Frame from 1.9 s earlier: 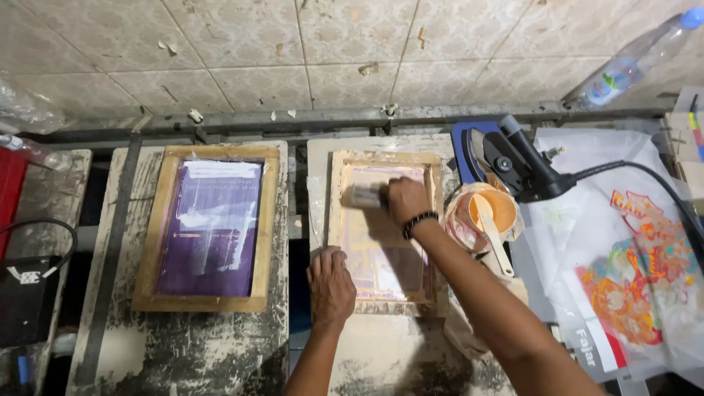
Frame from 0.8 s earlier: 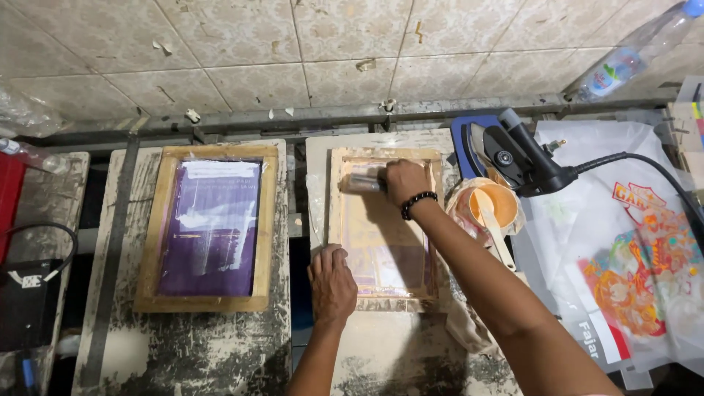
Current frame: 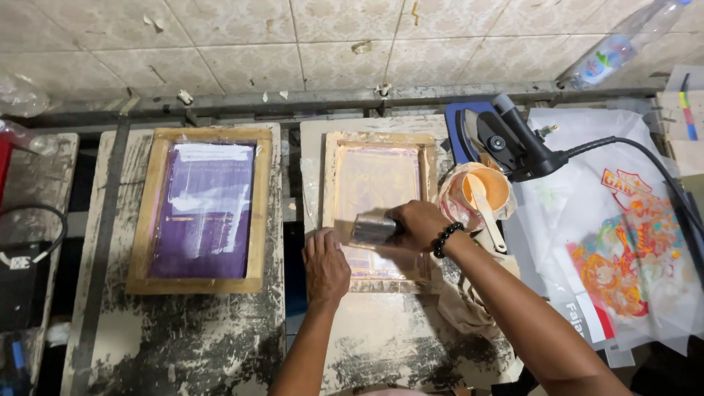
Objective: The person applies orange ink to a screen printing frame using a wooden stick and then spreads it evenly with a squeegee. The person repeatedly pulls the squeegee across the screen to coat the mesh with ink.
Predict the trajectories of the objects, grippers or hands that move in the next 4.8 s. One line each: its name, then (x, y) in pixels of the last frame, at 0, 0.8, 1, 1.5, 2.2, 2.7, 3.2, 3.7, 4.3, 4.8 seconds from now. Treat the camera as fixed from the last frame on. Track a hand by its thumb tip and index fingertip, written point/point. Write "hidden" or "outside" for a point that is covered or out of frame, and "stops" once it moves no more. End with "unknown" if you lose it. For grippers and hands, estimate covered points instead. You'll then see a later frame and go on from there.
metal-handled squeegee: (377, 232) (374, 194) (371, 171) (369, 174) (366, 192) (365, 202) (366, 187) (412, 231) (452, 255) (492, 264)
left hand: (334, 245)/(338, 241) (330, 241)/(338, 240) (331, 241)/(338, 241) (332, 242)/(337, 241) (333, 243)/(338, 242) (331, 244)/(337, 242) (331, 246)/(337, 244) (357, 294)/(345, 275) (353, 295)/(342, 280) (352, 294)/(341, 281)
right hand: (393, 243)/(397, 233) (383, 201)/(387, 188) (383, 179)/(384, 167) (384, 182)/(383, 176) (382, 193)/(379, 197) (376, 208)/(373, 205) (379, 188)/(379, 184) (421, 255)/(427, 240) (452, 276)/(461, 267) (491, 262)/(500, 258)

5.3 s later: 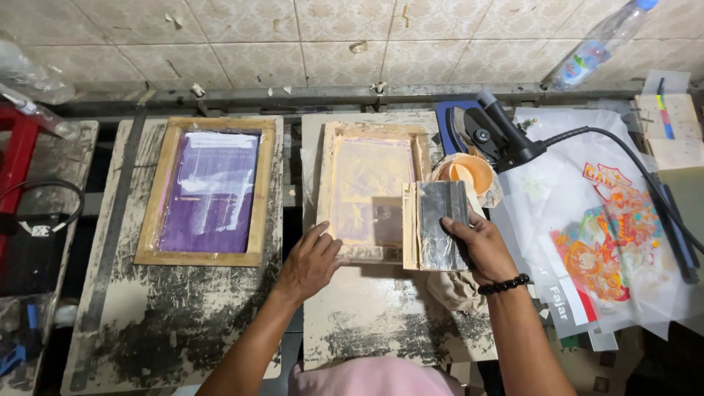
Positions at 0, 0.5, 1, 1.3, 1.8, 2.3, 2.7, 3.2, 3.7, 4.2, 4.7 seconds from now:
metal-handled squeegee: (437, 225) (428, 215) (430, 211) (429, 207) (441, 207) (501, 166) (505, 190) (452, 214) (391, 216) (355, 228) (353, 225)
flat wooden ink stick: (470, 190) (470, 190) (470, 190) (470, 190) (470, 190) (470, 190) (470, 190) (470, 190) (470, 190) (474, 192) (508, 188)
wooden screen frame with orange ink: (374, 194) (374, 194) (374, 194) (374, 194) (374, 194) (380, 173) (380, 177) (375, 198) (377, 192) stops
left hand: (348, 261)/(338, 245) (349, 263)/(339, 249) (351, 264)/(340, 249) (351, 264)/(341, 249) (353, 267)/(340, 252) (349, 215)/(340, 204) (347, 229)/(339, 215) (346, 271)/(340, 257) (381, 240)/(374, 244) (329, 204)/(316, 217) (328, 198)/(314, 207)
right hand: (439, 217)/(443, 210) (449, 210)/(447, 207) (433, 200)/(439, 201) (444, 197)/(446, 198) (460, 196)/(458, 200) (528, 162)/(518, 161) (531, 186)/(520, 180) (473, 207)/(470, 209) (390, 233)/(401, 232) (496, 219)/(481, 227) (521, 221)/(527, 230)

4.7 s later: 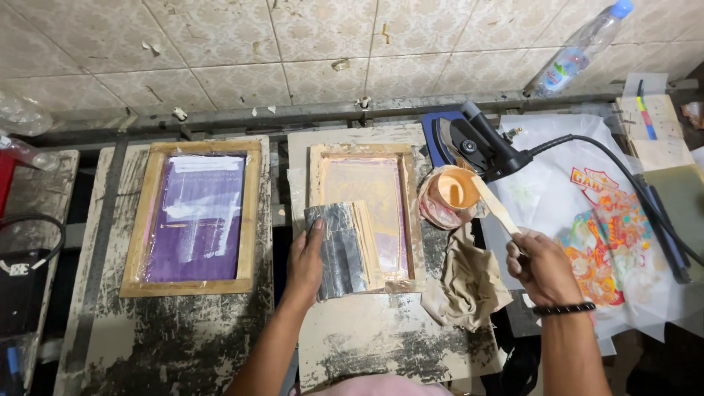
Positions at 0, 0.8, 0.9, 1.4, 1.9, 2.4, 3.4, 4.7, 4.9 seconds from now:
metal-handled squeegee: (344, 249) (345, 245) (344, 246) (342, 245) (338, 243) (334, 233) (354, 240) (341, 225) (340, 225)
flat wooden ink stick: (497, 207) (434, 208) (434, 207) (430, 212) (428, 235) (426, 289) (444, 200) (433, 276) (431, 277)
left hand: (317, 224)/(304, 230) (323, 213)/(332, 221) (323, 213)/(333, 219) (321, 213)/(333, 219) (319, 209)/(330, 212) (318, 198)/(321, 200) (356, 256)/(345, 252) (328, 243)/(329, 240) (321, 238)/(329, 240)
right hand: (513, 236)/(519, 245) (473, 222)/(468, 227) (473, 224)/(468, 226) (473, 227)/(466, 226) (473, 253)/(465, 253) (465, 299)/(471, 302) (479, 228)/(475, 213) (488, 292)/(468, 268) (487, 291)/(466, 267)

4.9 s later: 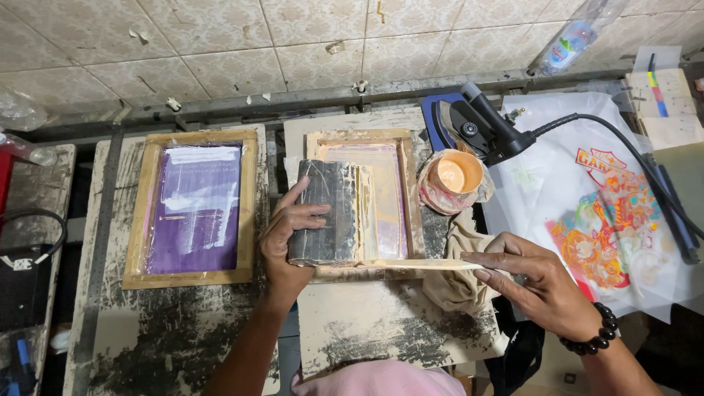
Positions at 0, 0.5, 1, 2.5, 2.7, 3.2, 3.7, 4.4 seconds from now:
metal-handled squeegee: (333, 213) (334, 217) (334, 228) (300, 241) (300, 242) (310, 242) (303, 245) (301, 243)
flat wooden ink stick: (427, 264) (425, 254) (430, 219) (379, 194) (369, 195) (364, 206) (384, 210) (349, 199)
left hand: (315, 227)/(322, 229) (321, 240)/(321, 232) (294, 245)/(320, 243) (272, 254)/(283, 257) (268, 257)/(284, 258) (281, 257)/(292, 258) (277, 261)/(288, 260) (272, 262)/(284, 260)
right hand: (485, 277)/(464, 254) (485, 268)/(464, 243) (486, 237)/(467, 213) (392, 219)/(396, 206) (379, 220)/(378, 226) (384, 230)/(381, 226) (406, 234)/(395, 245) (362, 216)/(366, 244)

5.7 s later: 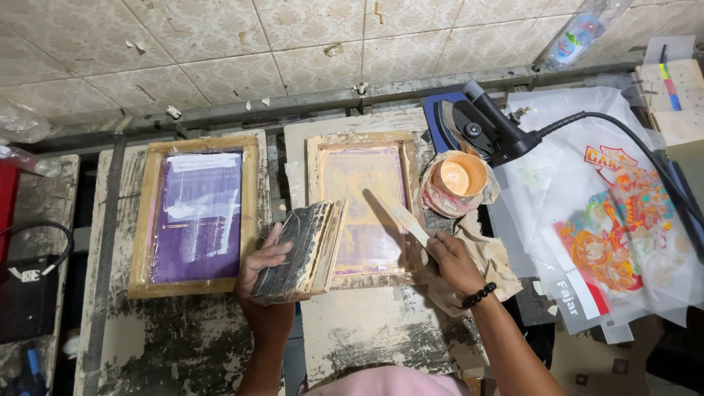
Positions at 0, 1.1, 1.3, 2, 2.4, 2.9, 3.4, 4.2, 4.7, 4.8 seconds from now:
metal-handled squeegee: (300, 250) (306, 245) (306, 246) (305, 243) (309, 239) (310, 234) (311, 247) (318, 251) (319, 261) (319, 269)
flat wooden ink stick: (409, 223) (387, 218) (386, 218) (367, 248) (356, 289) (401, 225) (409, 257) (415, 263) (416, 237) (418, 222)
left hand: (269, 268)/(282, 267) (289, 254)/(291, 258) (290, 254)/(291, 258) (299, 250)/(292, 251) (297, 251)/(296, 249) (315, 251)/(304, 245) (284, 235)/(263, 229) (294, 232)/(277, 215) (294, 241)/(275, 220) (299, 247)/(284, 223)
right hand: (432, 240)/(416, 242) (418, 247)/(408, 249) (416, 248)/(408, 252) (405, 279)/(397, 284) (399, 310)/(390, 313) (428, 262)/(421, 261) (448, 271)/(435, 256) (459, 268)/(441, 257) (460, 244)/(444, 229) (460, 234)/(446, 217)

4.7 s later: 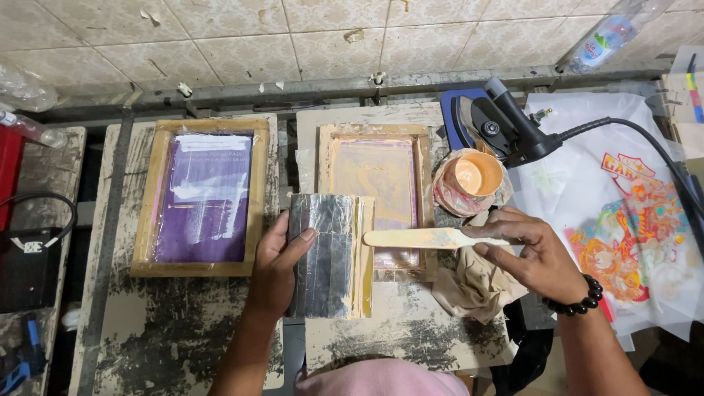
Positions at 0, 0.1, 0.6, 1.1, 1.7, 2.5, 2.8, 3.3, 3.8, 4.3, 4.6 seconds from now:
metal-handled squeegee: (331, 255) (331, 263) (321, 276) (322, 278) (328, 275) (332, 263) (339, 254) (366, 232) (374, 162) (371, 200) (372, 174)
flat wooden ink stick: (432, 238) (435, 222) (409, 210) (396, 199) (385, 221) (479, 197) stops
left hand: (309, 234)/(288, 210) (314, 240)/(297, 213) (303, 253)/(309, 235) (303, 255)/(301, 230) (310, 254)/(312, 229) (311, 247)/(287, 236) (323, 247)/(299, 239) (376, 235)/(351, 228) (334, 238)/(328, 234) (330, 228)/(327, 228) (330, 230)/(327, 230)
right hand: (478, 248)/(462, 231) (479, 237)/(465, 219) (429, 242)/(428, 223) (415, 246)/(404, 218) (406, 246)/(398, 231) (494, 217)/(481, 211) (509, 249)/(533, 234) (384, 270)/(386, 243) (400, 170)/(395, 163) (381, 217)/(374, 203) (386, 178)/(381, 173)

